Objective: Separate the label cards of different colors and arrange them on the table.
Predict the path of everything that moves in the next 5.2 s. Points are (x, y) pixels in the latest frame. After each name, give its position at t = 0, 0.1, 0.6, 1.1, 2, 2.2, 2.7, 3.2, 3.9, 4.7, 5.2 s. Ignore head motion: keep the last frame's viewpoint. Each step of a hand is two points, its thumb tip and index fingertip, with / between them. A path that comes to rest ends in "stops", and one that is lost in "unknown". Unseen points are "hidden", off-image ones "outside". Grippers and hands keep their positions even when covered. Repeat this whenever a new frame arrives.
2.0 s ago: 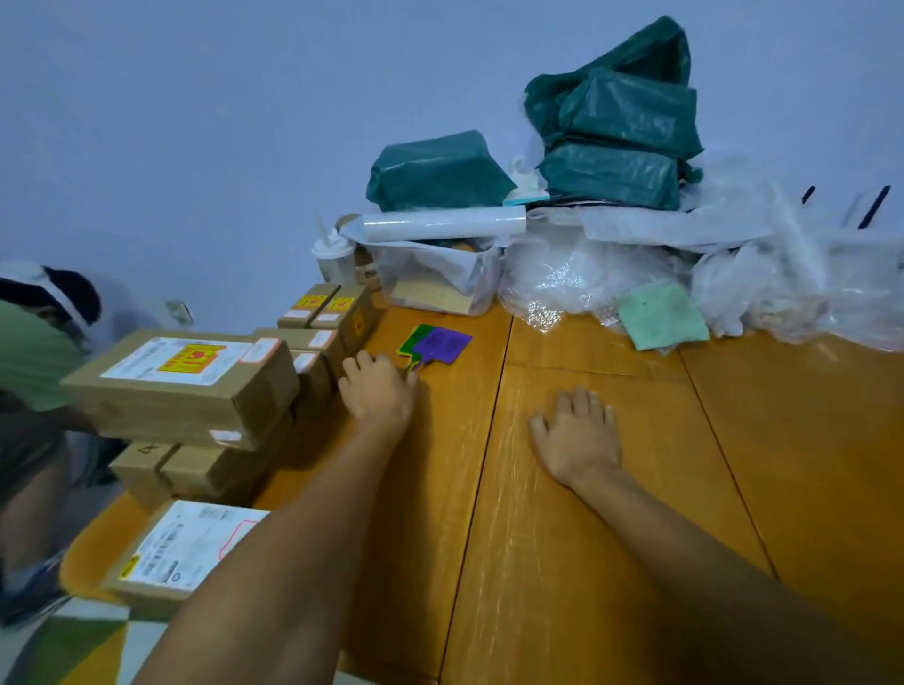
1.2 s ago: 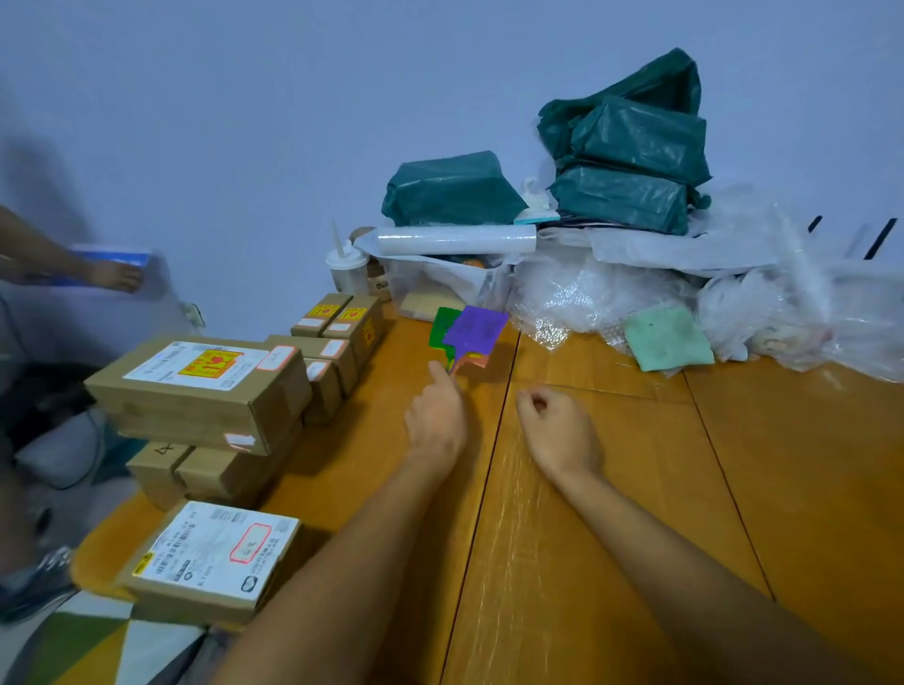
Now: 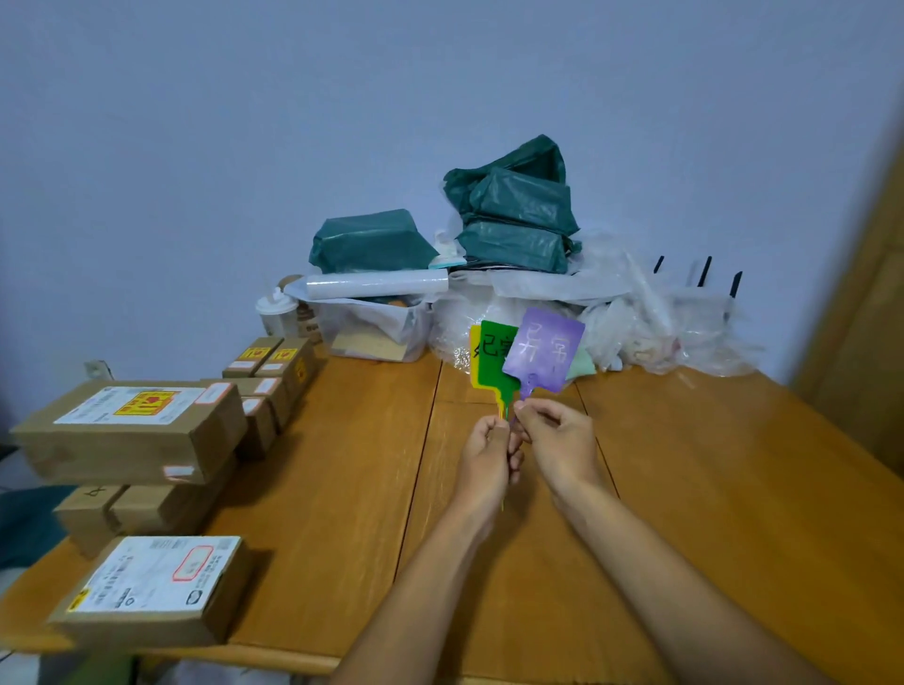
purple label card: (542, 349) (554, 351) (680, 350) (723, 429) stops
green label card: (497, 354) (509, 356) (580, 387) (601, 393) (558, 355) (582, 341) (607, 414) stops
yellow label card: (476, 356) (488, 356) (551, 385) (571, 391) (529, 366) (529, 373) (516, 374) (520, 372) (491, 374) (504, 410) (507, 416)
pink label card: hidden hidden hidden hidden hidden hidden hidden hidden (460, 372) (421, 379) (423, 375)
left hand: (505, 426)/(512, 436) (512, 427)/(521, 439) (576, 446)/(586, 456) (599, 448)/(608, 455) (557, 427)/(569, 437) (536, 434)/(551, 441) (521, 433)/(535, 439) (525, 431)/(539, 437) (488, 442)/(499, 436) (422, 441)/(430, 437) (422, 438)/(435, 434)
right hand: (520, 409)/(514, 417) (533, 408)/(526, 419) (675, 400)/(671, 408) (743, 460)/(741, 472) (563, 415)/(561, 421) (585, 395)/(581, 400) (620, 443)/(635, 458) (633, 440)/(639, 454) (492, 433)/(488, 436) (504, 440)/(505, 451) (424, 423)/(426, 434)

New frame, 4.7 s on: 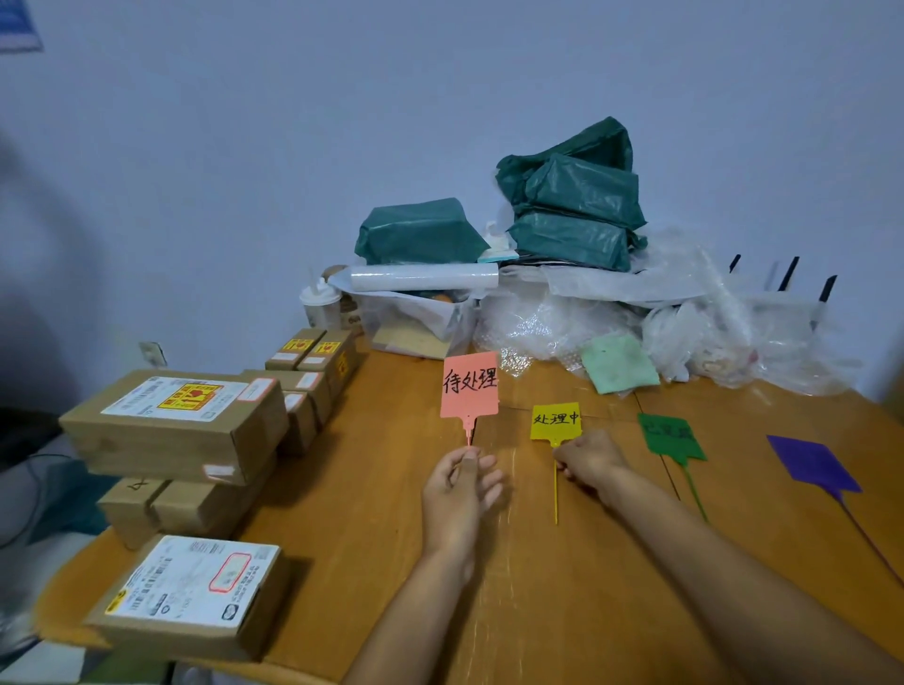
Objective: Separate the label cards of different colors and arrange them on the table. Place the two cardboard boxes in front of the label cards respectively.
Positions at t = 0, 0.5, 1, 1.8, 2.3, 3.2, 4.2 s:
pink label card: (470, 384) (475, 380) (457, 351) (455, 387) (453, 409) stops
large cardboard box with shipping label and fragile sticker: (178, 418) (178, 418) (178, 418) (178, 418) (178, 418) (178, 418) (212, 421)
flat cardboard box with white shipping label: (191, 589) (191, 589) (191, 589) (191, 589) (191, 589) (211, 584) (356, 515)
left hand: (471, 454)/(479, 449) (472, 451)/(486, 447) (424, 472)/(431, 466) (235, 633)/(185, 584) (255, 633)/(157, 569) (107, 434)/(69, 343) (197, 499)/(124, 410)
right hand: (558, 456)/(559, 468) (476, 436)/(476, 447) (433, 403)/(431, 411) (385, 395)/(391, 416) (191, 446)/(228, 370) (230, 644)/(248, 521) (351, 609)/(394, 493)

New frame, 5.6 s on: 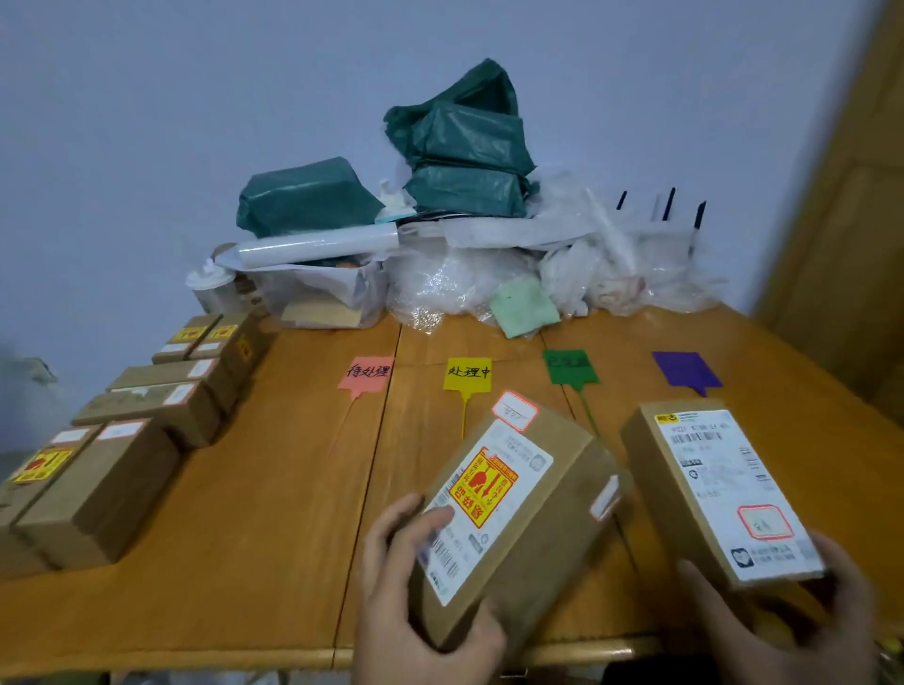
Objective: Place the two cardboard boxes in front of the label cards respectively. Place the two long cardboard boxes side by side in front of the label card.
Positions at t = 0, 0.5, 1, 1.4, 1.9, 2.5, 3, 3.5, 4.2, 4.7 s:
large cardboard box with shipping label and fragile sticker: hidden hidden (654, 501) (673, 508) (676, 503) (603, 497) stops
flat cardboard box with white shipping label: hidden hidden outside outside (829, 463) stops
long cardboard box with fragile sticker: (35, 487) (35, 487) (35, 487) (35, 487) (35, 487) (35, 487) (30, 498) (45, 533) (305, 493) (376, 503)
long plain cardboard box: (102, 490) (102, 490) (102, 490) (102, 490) (102, 490) (102, 490) (122, 483) (156, 498) (430, 464) (544, 516)

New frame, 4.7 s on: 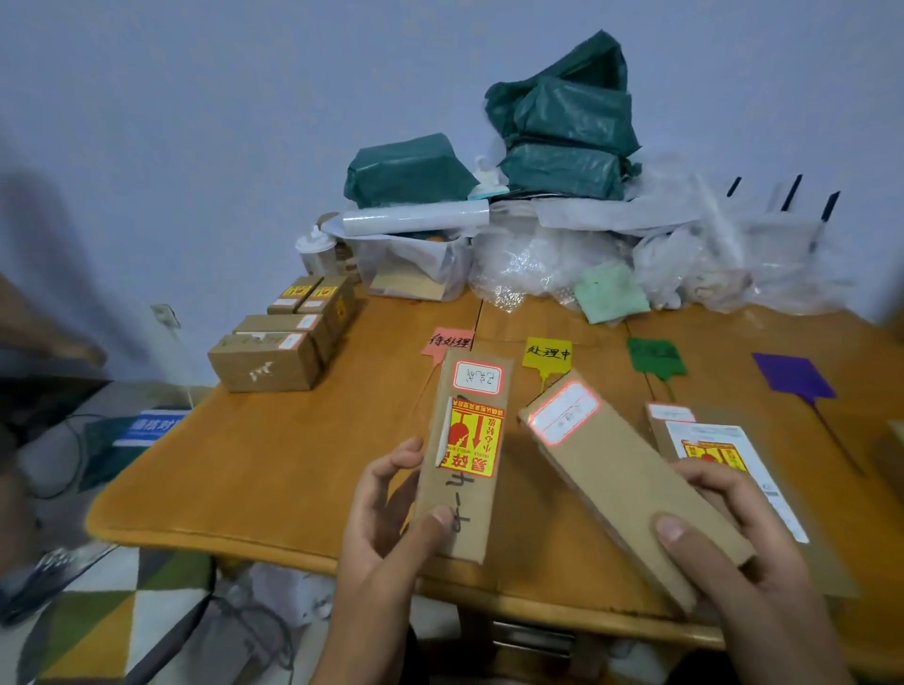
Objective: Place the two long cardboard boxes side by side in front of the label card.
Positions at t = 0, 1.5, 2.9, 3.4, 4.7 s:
long cardboard box with fragile sticker: (466, 452) (498, 456) (552, 463) (691, 474) (717, 436)
long plain cardboard box: (633, 487) (661, 481) (859, 669) outside (791, 407)
left hand: (454, 520)/(428, 462) (497, 540)/(461, 473) (517, 364)/(548, 355) (730, 374)/(744, 378) (453, 375)/(466, 353)
right hand: (646, 542)/(652, 482) (653, 394)/(640, 368) (846, 536)/(761, 473) (898, 354)/(882, 375) unknown

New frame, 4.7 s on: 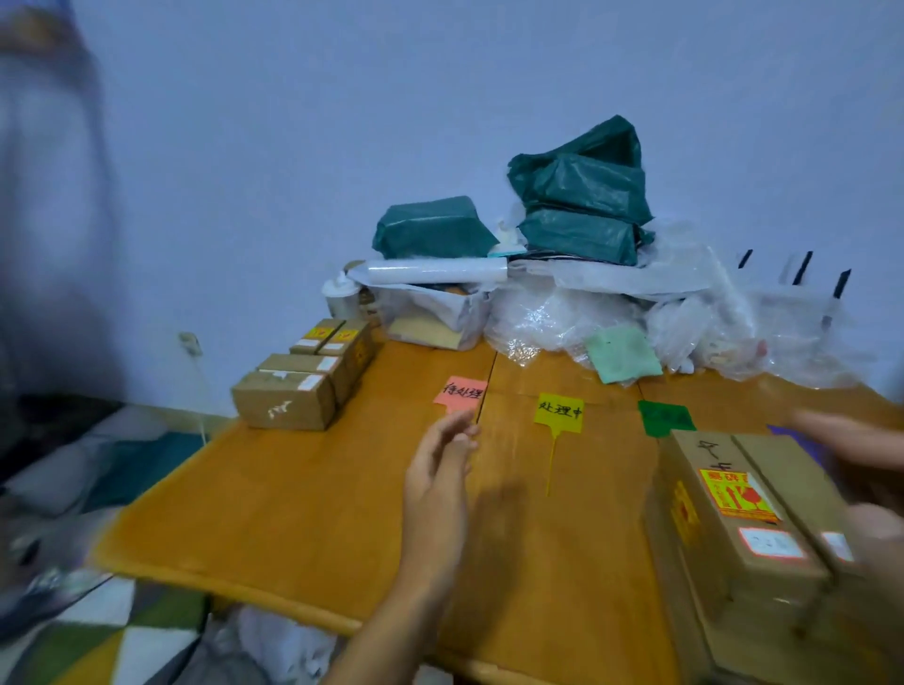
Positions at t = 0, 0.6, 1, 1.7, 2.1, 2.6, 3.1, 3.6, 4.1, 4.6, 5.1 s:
long cardboard box with handwritten numbers: (284, 398) (284, 398) (278, 392) (267, 415) (310, 396) (330, 384) (359, 385) (419, 476) (520, 497) stops
long plain cardboard box: (307, 369) (307, 369) (298, 365) (318, 400) (373, 391) (404, 385) (433, 396) (467, 475) (576, 509) stops
left hand: (466, 432)/(480, 412) (258, 420)/(229, 419) (285, 381)/(250, 399) (245, 429)/(233, 409) (277, 437)/(264, 398) (305, 441)/(291, 388) (306, 435)/(328, 387) (392, 503)/(409, 469) (502, 484)/(499, 474) (331, 455)/(342, 444) (279, 355)/(271, 353)

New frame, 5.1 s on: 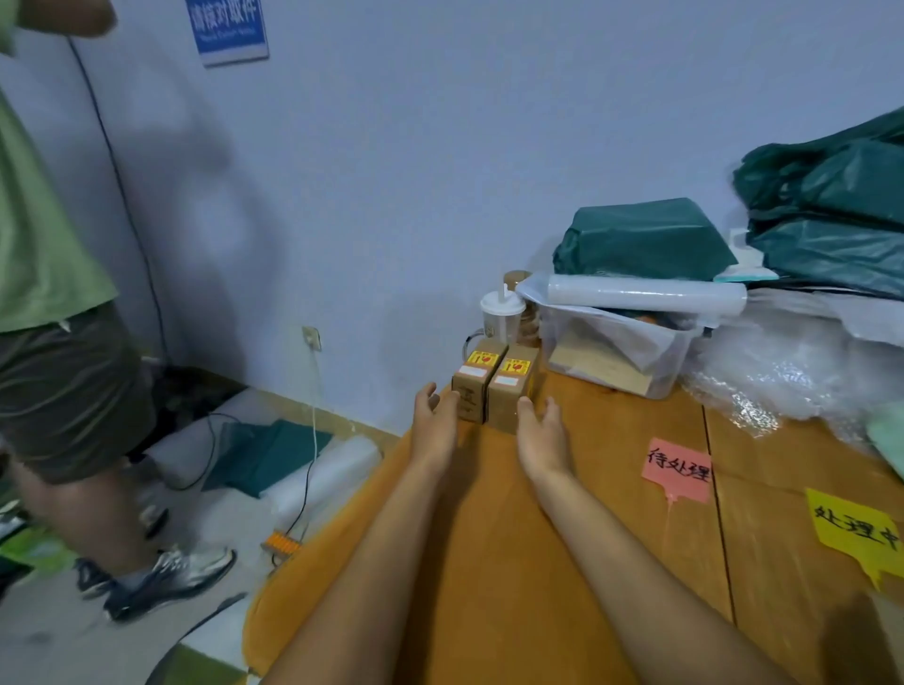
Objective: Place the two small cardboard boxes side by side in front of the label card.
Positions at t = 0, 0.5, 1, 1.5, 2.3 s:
small cardboard box with fragile sticker: (477, 379) (488, 378) (547, 469) (591, 559) (652, 611)
small cardboard box with fragile sticker: (513, 386) (525, 386) (652, 489) (713, 595) (727, 650)
left hand: (453, 390)/(436, 382) (475, 388)/(482, 387) (524, 596)/(500, 544) outside/(537, 662) (644, 662)/(633, 632)
right hand: (529, 395)/(549, 393) (539, 381)/(535, 377) (725, 633)/(732, 541) outside outside/(799, 655)

